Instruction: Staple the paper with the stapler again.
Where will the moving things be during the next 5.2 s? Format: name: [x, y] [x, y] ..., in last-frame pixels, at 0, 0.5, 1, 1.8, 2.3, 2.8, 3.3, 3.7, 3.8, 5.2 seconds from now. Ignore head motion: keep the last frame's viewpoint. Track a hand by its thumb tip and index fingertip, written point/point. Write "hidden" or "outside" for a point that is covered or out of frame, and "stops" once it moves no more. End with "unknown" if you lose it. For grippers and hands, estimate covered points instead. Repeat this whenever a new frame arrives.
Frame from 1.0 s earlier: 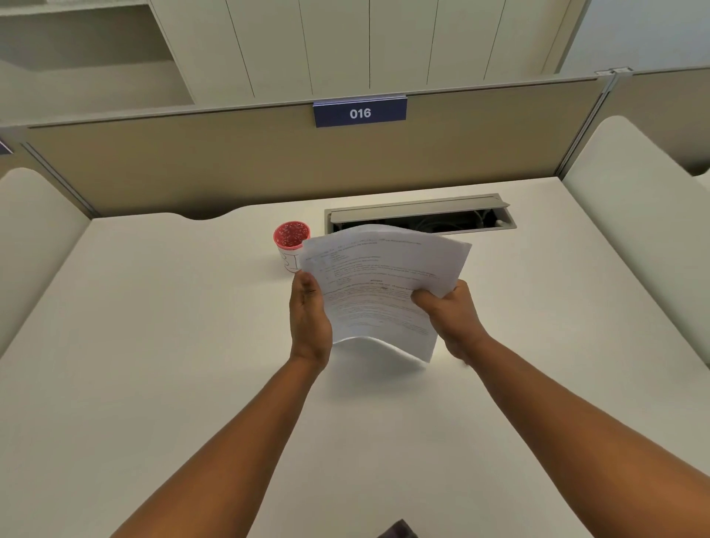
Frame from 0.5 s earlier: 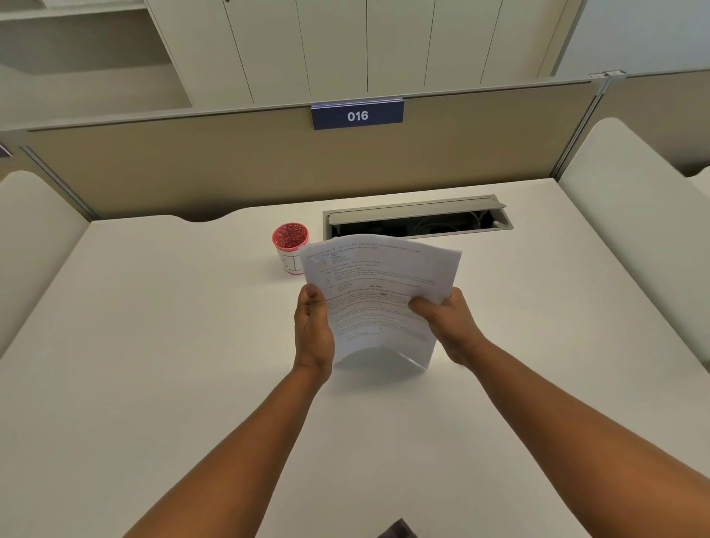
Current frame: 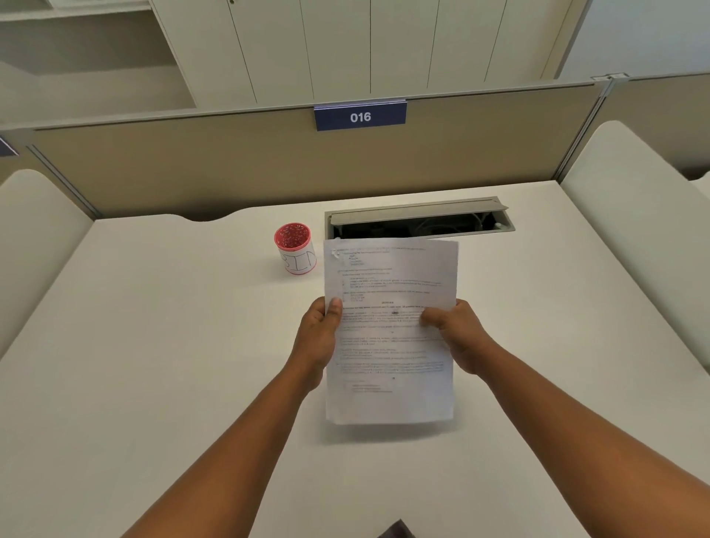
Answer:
stack of printed white paper: [390, 331] [381, 366] [383, 396] [384, 399] [386, 398] [385, 401] [385, 402] [381, 406] stops
small silver and pink stapler: hidden hidden hidden hidden [460, 328] hidden hidden hidden hidden [384, 287]
left hand: [337, 297]/[350, 298] [328, 301]/[344, 307] [361, 308]/[370, 315] [366, 318]/[362, 290] [364, 320]/[373, 328] [362, 321]/[370, 333] [365, 323]/[372, 336] [360, 326]/[365, 342] stops
right hand: [423, 324]/[411, 307] [411, 315]/[428, 285] [377, 298]/[374, 305] [378, 302]/[373, 314] [377, 300]/[369, 304] [368, 309]/[369, 309] [370, 302]/[369, 313] [399, 284]/[392, 293] [415, 290]/[409, 294] [383, 285]/[382, 280]

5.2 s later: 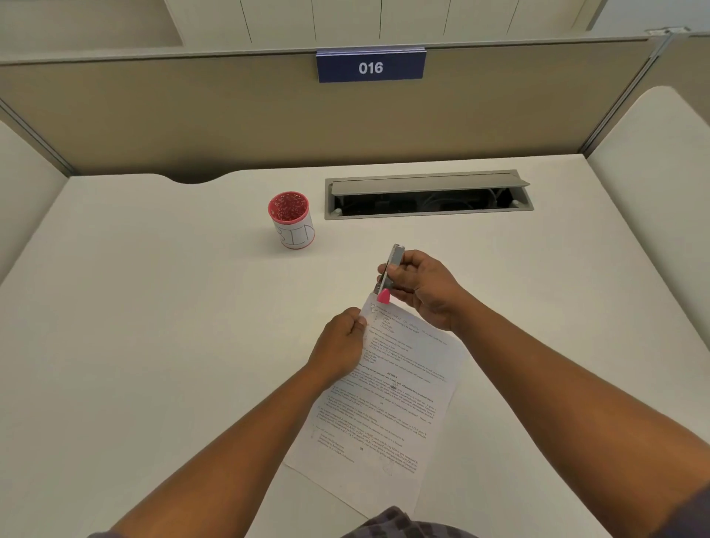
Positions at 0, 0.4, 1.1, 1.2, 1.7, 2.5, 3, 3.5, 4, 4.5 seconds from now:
stack of printed white paper: [377, 404] [375, 404] [374, 405] [374, 405] [375, 405] [372, 395] [380, 371] [378, 339] [379, 330] [382, 330]
small silver and pink stapler: [390, 274] [386, 277] [384, 280] [384, 280] [384, 280] [444, 284] [468, 306] stops
left hand: [363, 315]/[366, 333] [361, 315]/[364, 333] [365, 315]/[368, 330] [366, 316]/[368, 330] [368, 315]/[370, 331] [344, 311]/[354, 325] [332, 303]/[340, 317] [324, 281]/[336, 287] [350, 315]/[337, 276] [358, 339]/[345, 304]
right hand: [388, 270]/[387, 264] [386, 274]/[382, 267] [385, 276]/[381, 272] [384, 276]/[379, 272] [384, 275]/[381, 275] [440, 280]/[444, 278] [461, 308]/[462, 313] [425, 296]/[441, 272] [433, 305]/[433, 281] [402, 323]/[414, 292]

